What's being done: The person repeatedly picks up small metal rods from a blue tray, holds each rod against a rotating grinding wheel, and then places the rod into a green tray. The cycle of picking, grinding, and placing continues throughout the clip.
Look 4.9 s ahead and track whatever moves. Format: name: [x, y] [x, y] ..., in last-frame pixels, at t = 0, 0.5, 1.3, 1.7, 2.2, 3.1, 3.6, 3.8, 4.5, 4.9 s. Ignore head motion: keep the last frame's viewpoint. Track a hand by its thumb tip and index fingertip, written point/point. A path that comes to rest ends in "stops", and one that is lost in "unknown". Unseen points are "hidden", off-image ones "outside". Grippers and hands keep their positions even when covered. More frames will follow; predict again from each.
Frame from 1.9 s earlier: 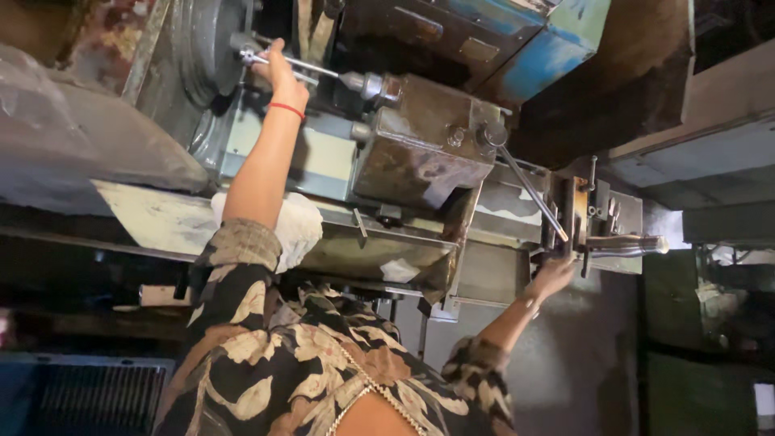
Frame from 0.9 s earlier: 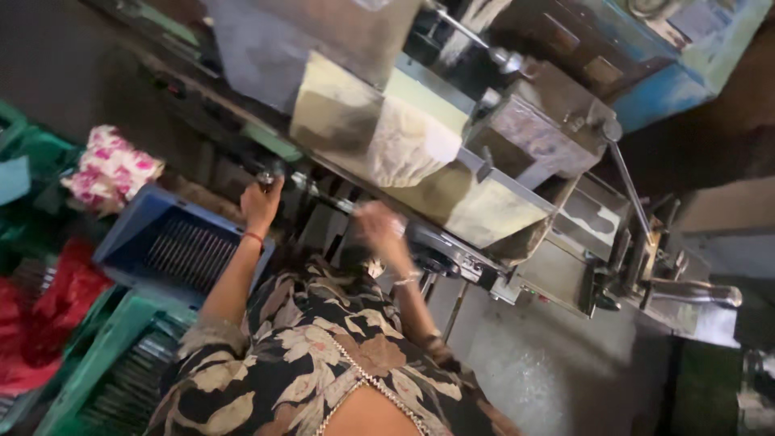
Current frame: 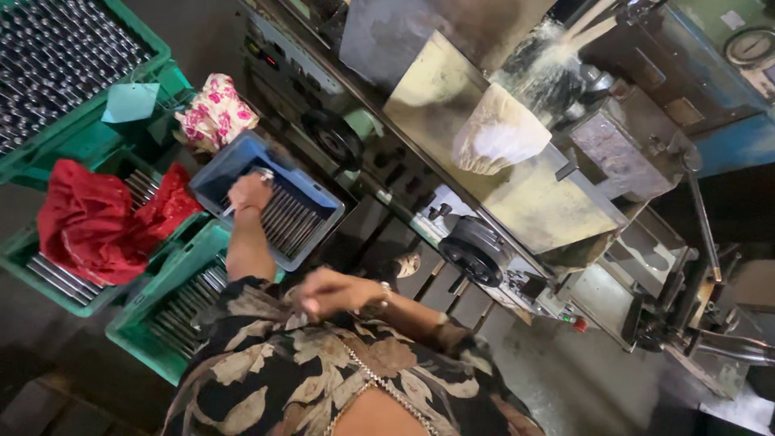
steel rod: [245, 195] [263, 196] [254, 195] [245, 160] [311, 197] [286, 202] [313, 243] [304, 222] hidden hidden
metal ring clamp with screw: [265, 176] [288, 202] [282, 187] [255, 142] [314, 191] [287, 196] [306, 172] [347, 189] [394, 243] [388, 249]
left hand: [276, 173]/[269, 174] [285, 187]/[279, 188] [287, 177]/[275, 176] [273, 137]/[259, 140] [331, 183]/[327, 194] [307, 180]/[302, 198] [320, 199]/[324, 211] [320, 209]/[310, 212] [240, 270]/[233, 271] [241, 240]/[236, 241]
right hand: [303, 302]/[320, 308] [232, 295]/[227, 318] [260, 299]/[265, 318] [289, 317]/[292, 332] [351, 190]/[344, 203] [321, 186]/[314, 188] [331, 178]/[330, 172] [372, 198]/[372, 191] [419, 257]/[415, 252] [409, 262]/[405, 257]

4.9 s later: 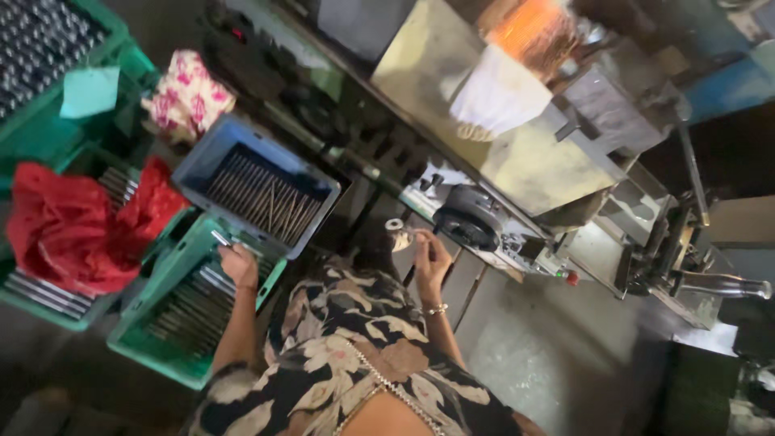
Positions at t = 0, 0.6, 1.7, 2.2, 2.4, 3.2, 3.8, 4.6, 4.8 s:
steel rod: hidden hidden hidden hidden hidden hidden outside outside [557, 3]
steel rod: [230, 246] [376, 193] [375, 223] [393, 206] [397, 214] [434, 206] [555, 111] [544, 27] [544, 33]
metal ring clamp with screw: [396, 225] [394, 180] [398, 187] [406, 195] [413, 200] [472, 178] [584, 106] [552, 33] [545, 17]
long metal tailstock lever: [694, 173] [694, 173] [694, 173] [694, 173] [694, 173] [694, 173] [694, 173] [677, 177] [684, 172]
left hand: [240, 231]/[234, 233] [389, 196]/[389, 170] [417, 193]/[406, 193] [427, 205]/[417, 198] [433, 210]/[423, 204] [486, 188]/[477, 188] [599, 101]/[592, 102] outside outside
right hand: [419, 236]/[414, 232] [422, 199]/[416, 193] [431, 209]/[432, 205] [422, 220]/[435, 216] [431, 222]/[441, 220] [486, 226]/[479, 228] [619, 157]/[628, 167] [715, 199]/[696, 216] [726, 195]/[700, 211]

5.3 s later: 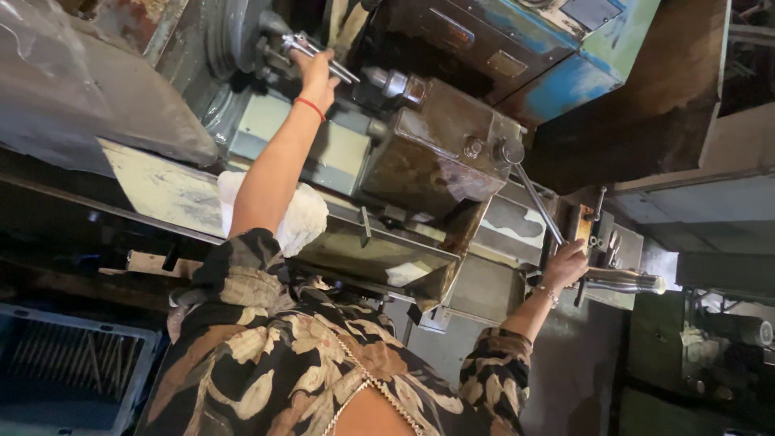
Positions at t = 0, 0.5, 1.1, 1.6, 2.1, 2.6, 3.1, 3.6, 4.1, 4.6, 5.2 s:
steel rod: [322, 61] [316, 55] [299, 42] [226, 183] [72, 327] [4, 399] outside outside [51, 420] hidden hidden
metal ring clamp with screw: [287, 44] [281, 41] [257, 101] [231, 165] [77, 312] [9, 385] outside outside [46, 414] [114, 420] outside
left hand: [336, 44]/[304, 26] [329, 36]/[296, 18] [320, 8]/[306, 9] [260, 172]/[254, 179] [103, 299]/[97, 303] [45, 349]/[42, 376] outside/[4, 417] outside/[8, 404] [96, 387]/[99, 382] outside outside
right hand: [587, 232]/[568, 243] [570, 247]/[558, 253] [488, 311]/[486, 319] [443, 327]/[431, 325] [224, 291]/[226, 297] [85, 349]/[87, 355] [25, 400]/[27, 390] [15, 394]/[15, 380] [149, 372]/[146, 363] [210, 375]/[217, 362] [184, 384]/[183, 375]

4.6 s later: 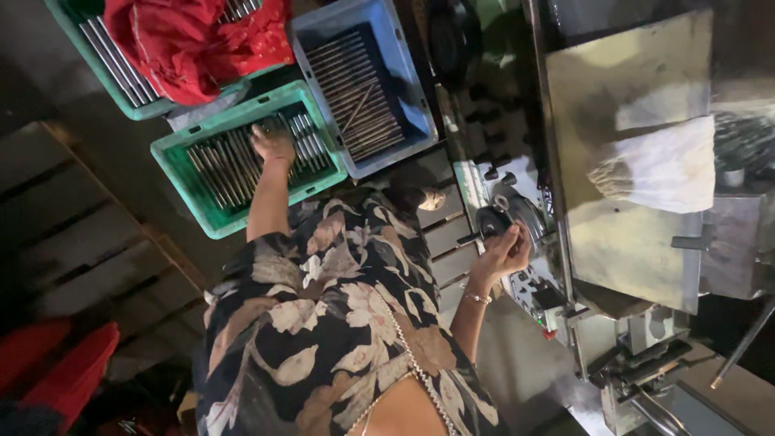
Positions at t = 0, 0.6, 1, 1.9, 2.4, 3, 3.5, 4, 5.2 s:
steel rod: hidden hidden [264, 160] [465, 186] [462, 215] [472, 210] [472, 228] [480, 234] [435, 124]
metal ring clamp with screw: [501, 203] [479, 194] [468, 193] [483, 188] [469, 212] [482, 204] [508, 219] [515, 229] [448, 120]
left hand: [285, 123]/[276, 108] [284, 136]/[276, 108] [283, 139]/[240, 127] [483, 200]/[492, 177] [482, 238]/[490, 219] [502, 229]/[495, 220] [519, 247]/[513, 239] [526, 246]/[515, 238] [447, 138]/[446, 120]
right hand: [516, 227]/[515, 221] [500, 215]/[495, 207] [488, 216]/[483, 207] [492, 218]/[497, 210] [496, 214]/[476, 227] [490, 234]/[492, 231] [498, 262]/[487, 258] [510, 280]/[493, 279] [567, 285]/[563, 281]

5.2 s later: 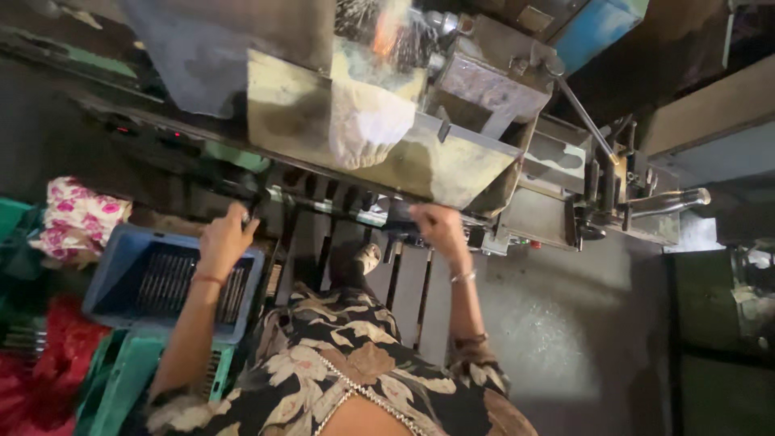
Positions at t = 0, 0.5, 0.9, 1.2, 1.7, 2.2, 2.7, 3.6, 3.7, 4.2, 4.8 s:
steel rod: hidden hidden hidden hidden [387, 15] [395, 25] [398, 22] [377, 16] [378, 18] [385, 38] [243, 207]
steel rod: [241, 224] [384, 77] [405, 39] [401, 46] [404, 38] [414, 34] [414, 6] outside stops
metal ring clamp with screw: hidden hidden hidden hidden [363, 4] [375, 1] [374, 1] [352, 6] [352, 6] [388, 20] [244, 199]
metal ring clamp with screw: [246, 212] [393, 33] hidden hidden hidden hidden outside outside stops
long metal tailstock lever: [589, 121] [578, 106] [577, 118] [576, 120] [577, 120] [580, 113] [583, 111] [585, 110] [590, 115] stops
left hand: [257, 222]/[242, 215] [395, 47]/[388, 53] outside/[379, 4] [390, 6]/[383, 14] [392, 1]/[386, 0] outside outside outside outside [403, 34]/[398, 44] [265, 192]/[247, 195]
right hand: [415, 211]/[416, 211] [598, 118]/[599, 128] [604, 137]/[602, 155] [610, 146]/[602, 164] [610, 148]/[602, 168] [618, 143]/[611, 162] [620, 142]/[613, 157] [618, 152]/[607, 170] [619, 178]/[596, 191] [502, 247]/[496, 243] [332, 201]/[331, 209]

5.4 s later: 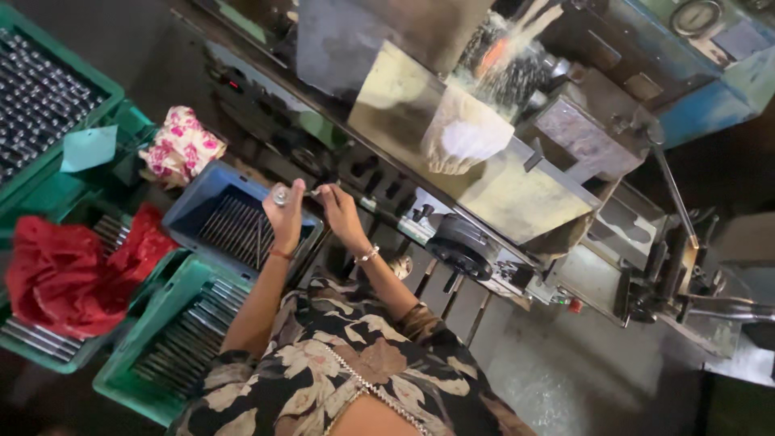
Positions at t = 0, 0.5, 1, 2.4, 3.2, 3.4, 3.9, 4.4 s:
steel rod: [280, 200] [271, 212] [294, 251] hidden hidden hidden hidden hidden
steel rod: hidden hidden hidden hidden hidden [216, 298] [349, 233] [362, 256]
metal ring clamp with screw: [282, 194] [273, 208] [305, 178] [373, 250] [373, 253] [369, 255] [361, 223] [375, 253]
left hand: [303, 182]/[293, 199] [290, 186]/[280, 205] [306, 213]/[304, 221] [233, 303]/[206, 288] [241, 291]/[234, 298] [220, 279]/[217, 283] [353, 236]/[355, 213] [383, 265]/[381, 244]
right hand: [322, 182]/[314, 190] [301, 196]/[298, 195] [337, 188]/[336, 182] [393, 263]/[392, 258] [392, 264]/[391, 259] [387, 265]/[387, 261] [386, 238]/[384, 230] [405, 252]/[391, 256]

